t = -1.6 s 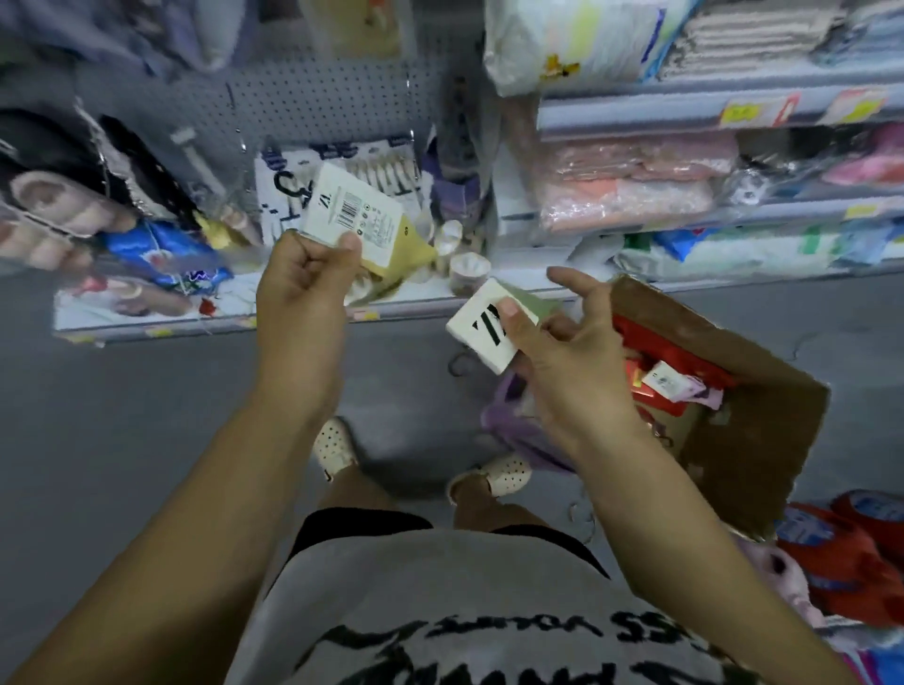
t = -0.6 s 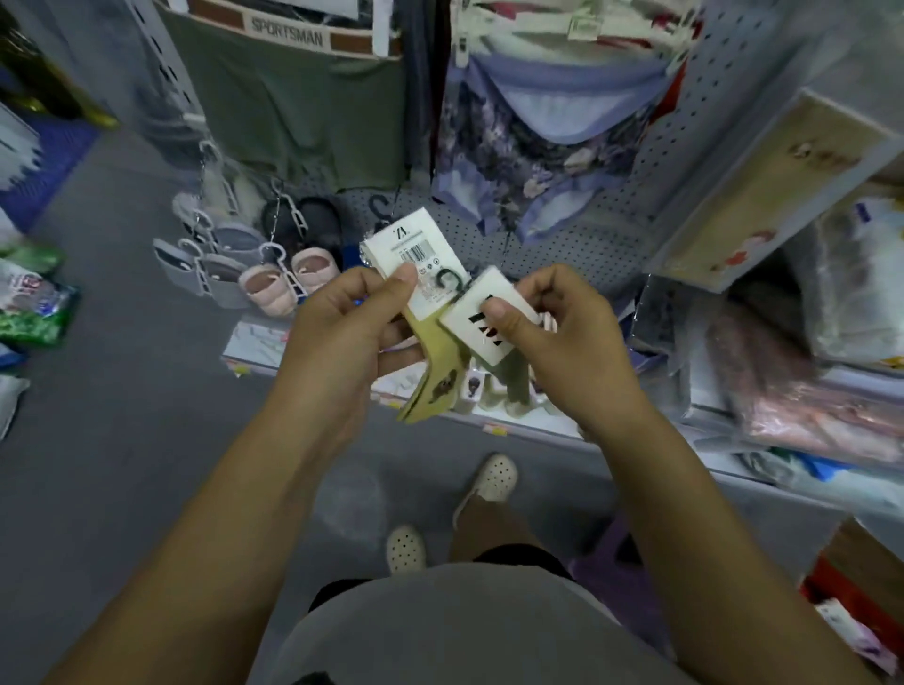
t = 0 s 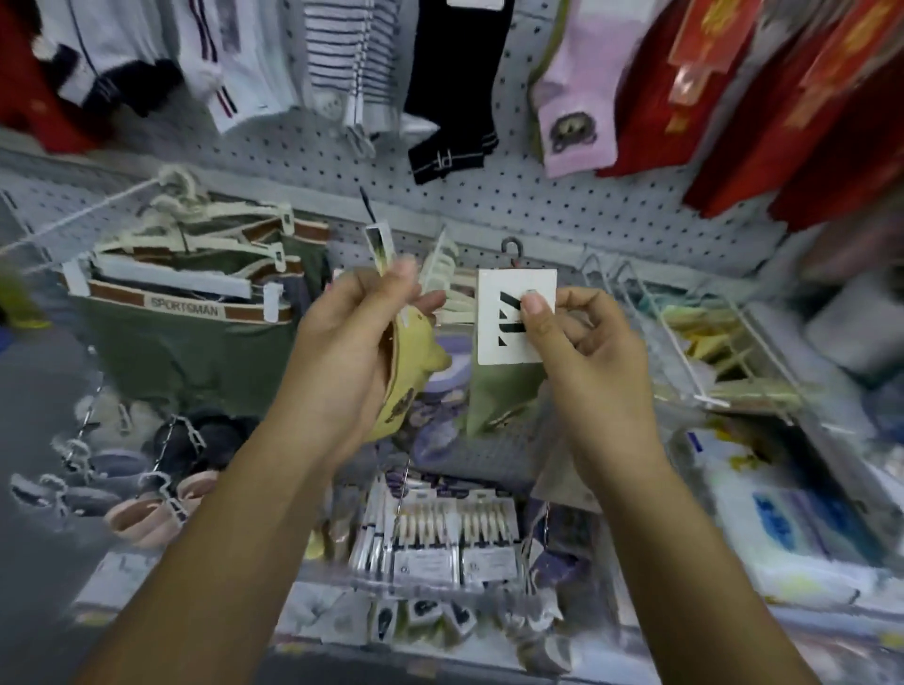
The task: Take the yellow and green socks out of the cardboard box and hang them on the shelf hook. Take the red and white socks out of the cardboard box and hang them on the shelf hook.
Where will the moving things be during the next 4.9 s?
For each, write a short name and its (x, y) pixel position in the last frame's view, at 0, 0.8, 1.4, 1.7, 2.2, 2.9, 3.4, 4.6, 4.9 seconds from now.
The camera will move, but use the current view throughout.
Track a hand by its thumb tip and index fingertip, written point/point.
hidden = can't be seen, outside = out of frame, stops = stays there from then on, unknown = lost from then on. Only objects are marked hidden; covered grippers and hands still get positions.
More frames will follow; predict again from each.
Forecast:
yellow bear socks: (405, 346) (371, 139) (479, 121) (505, 122) (603, 96) (593, 71) (593, 71) hidden hidden
green bear socks: (506, 356) (471, 158) (609, 40) (605, 58) outside outside hidden hidden hidden
left hand: (409, 270)/(415, 291) (343, 26)/(339, 9) outside outside outside outside (599, 504)/(601, 431) outside outside
right hand: (533, 301)/(537, 309) (509, 42)/(517, 53) outside outside outside outside (680, 562)/(705, 507) outside outside

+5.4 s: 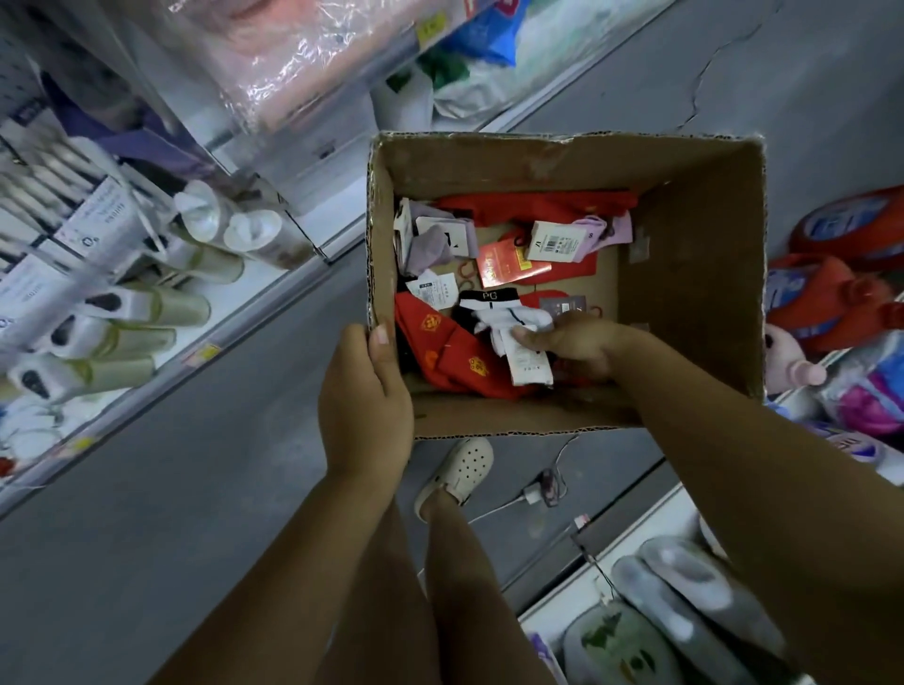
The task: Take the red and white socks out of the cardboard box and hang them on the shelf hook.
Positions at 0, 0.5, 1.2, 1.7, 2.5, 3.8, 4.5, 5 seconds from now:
white socks with black stripe: (511, 332) (497, 345) (604, 316) (642, 586) hidden hidden hidden hidden
red socks with gold emblem: (544, 304) (540, 322) (534, 338) (377, 526) hidden hidden hidden hidden
left hand: (380, 329)/(391, 355) (380, 326)/(390, 348) (412, 320)/(439, 374) (288, 564)/(325, 489) unknown
right hand: (512, 341)/(521, 348) (494, 370)/(521, 365) (598, 322)/(579, 298) (616, 575)/(570, 455) unknown

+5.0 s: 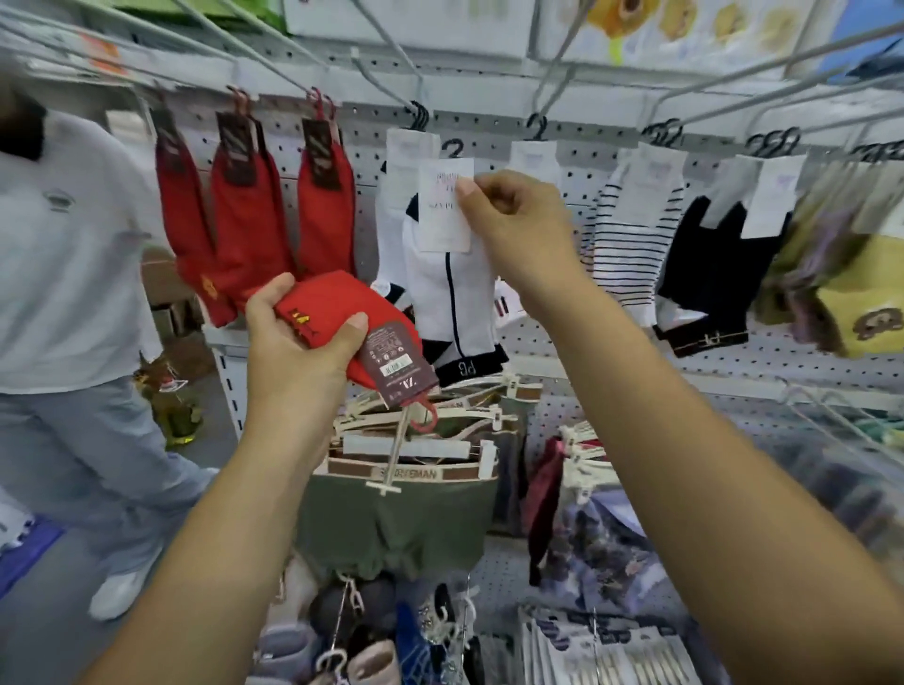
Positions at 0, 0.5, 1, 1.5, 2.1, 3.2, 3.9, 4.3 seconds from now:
white socks with black stripe: (452, 280) (413, 236) stops
red socks with gold emblem: (353, 325) (355, 322) (441, 347) (652, 577) (605, 638) (157, 338) (148, 212) (138, 204)
left hand: (361, 313)/(297, 275) (355, 303)/(308, 268) (423, 324)/(390, 295) (676, 485)/(688, 434) (591, 511)/(609, 505) (52, 183)/(61, 181) (114, 98)/(129, 80) (135, 188)/(138, 165)
right hand: (463, 181)/(455, 204) (424, 164)/(429, 188) (489, 391)/(492, 362) (741, 383)/(666, 436) (637, 511)/(638, 529) (172, 247)/(191, 251) (159, 136)/(175, 132) (183, 209)/(209, 199)

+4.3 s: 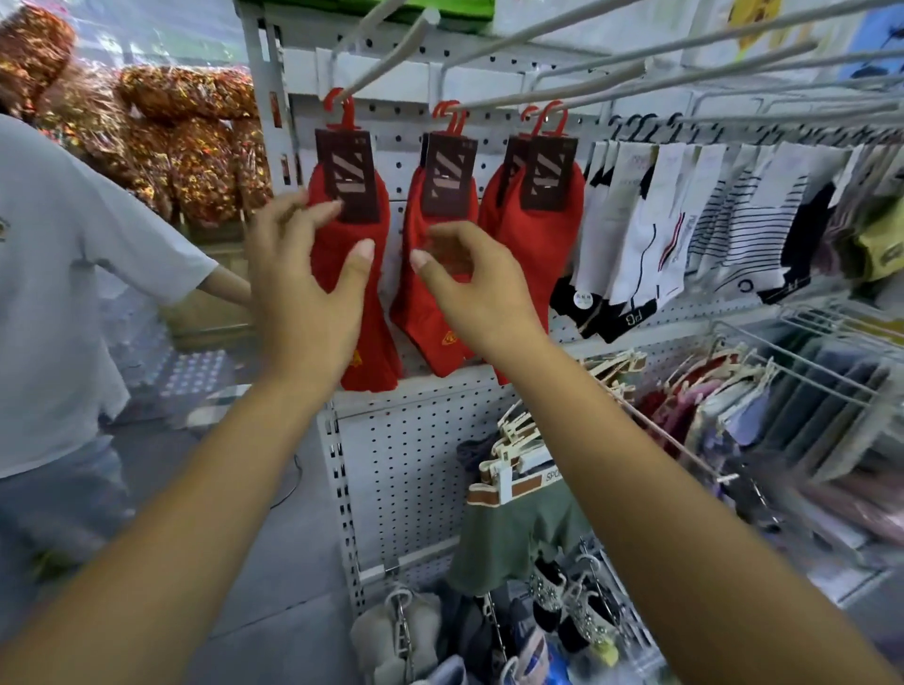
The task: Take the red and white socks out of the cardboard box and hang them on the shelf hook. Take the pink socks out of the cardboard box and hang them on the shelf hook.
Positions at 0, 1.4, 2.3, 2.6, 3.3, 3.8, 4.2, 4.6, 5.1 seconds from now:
left hand: (363, 241)/(338, 208) outside outside outside outside outside outside outside outside
right hand: (416, 257)/(425, 239) outside outside outside outside outside outside outside outside

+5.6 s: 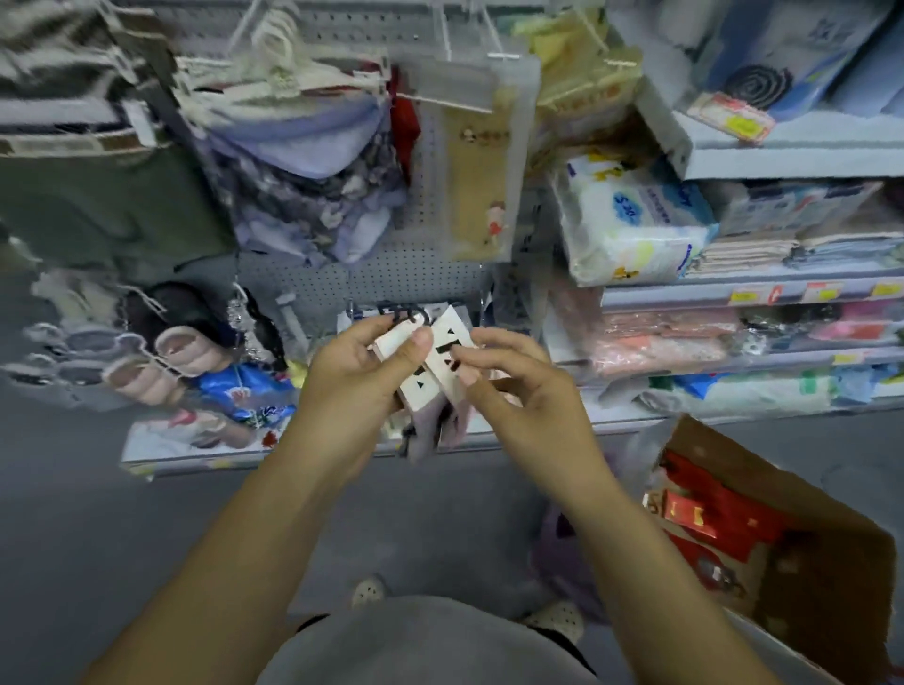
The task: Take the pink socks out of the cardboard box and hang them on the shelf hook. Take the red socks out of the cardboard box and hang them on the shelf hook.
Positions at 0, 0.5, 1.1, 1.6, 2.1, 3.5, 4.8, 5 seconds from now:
pink bear socks: (455, 379) (246, 315) outside outside outside hidden hidden hidden
lilac-pink bear socks: (420, 388) (160, 302) outside outside outside outside hidden hidden
left hand: (437, 329)/(421, 324) (112, 229)/(165, 230) outside outside outside outside (660, 497)/(633, 469) (664, 495)/(635, 486)
right hand: (464, 370)/(453, 353) (227, 265)/(244, 254) outside outside outside outside (765, 581)/(768, 562) (754, 570)/(755, 564)

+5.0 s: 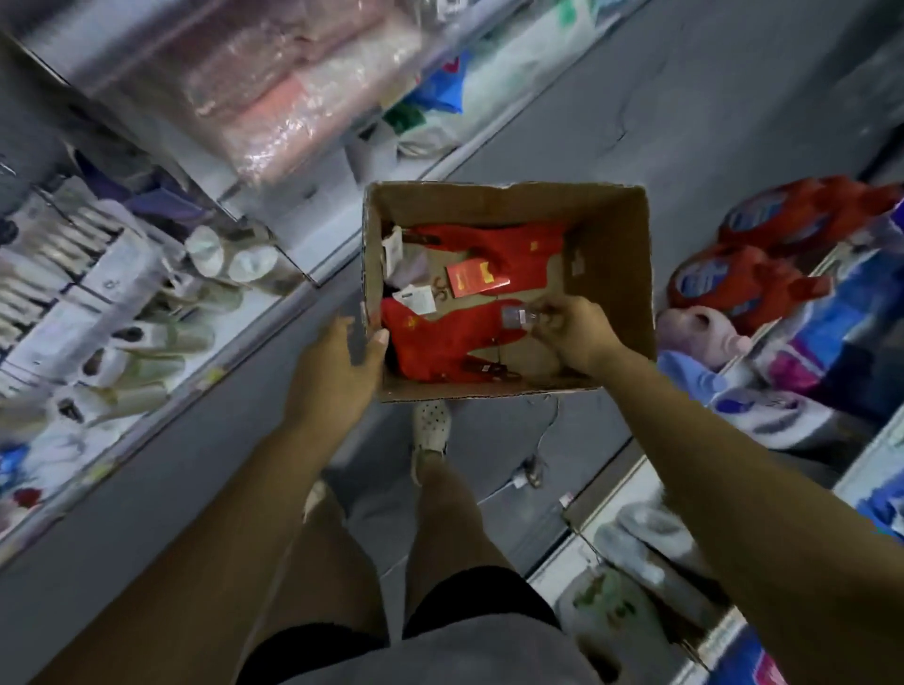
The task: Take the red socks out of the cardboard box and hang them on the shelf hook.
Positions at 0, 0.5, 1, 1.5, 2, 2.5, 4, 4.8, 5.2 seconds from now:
red socks with gold emblem: (455, 329) (458, 329) (448, 341) (440, 339) (519, 290) (390, 305) hidden hidden hidden
red socks with gold emblem: (449, 367) (449, 367) (449, 367) (442, 371) (468, 317) (291, 340) hidden hidden hidden
left hand: (382, 330)/(360, 330) (375, 329)/(379, 359) (376, 326)/(384, 354) (375, 325)/(383, 352) (471, 320)/(487, 345) (321, 418)/(327, 388) unknown
right hand: (526, 328)/(530, 314) (515, 334)/(522, 301) (489, 349)/(494, 359) (469, 365)/(473, 362) (511, 323)/(489, 316) (328, 359)/(324, 340) unknown

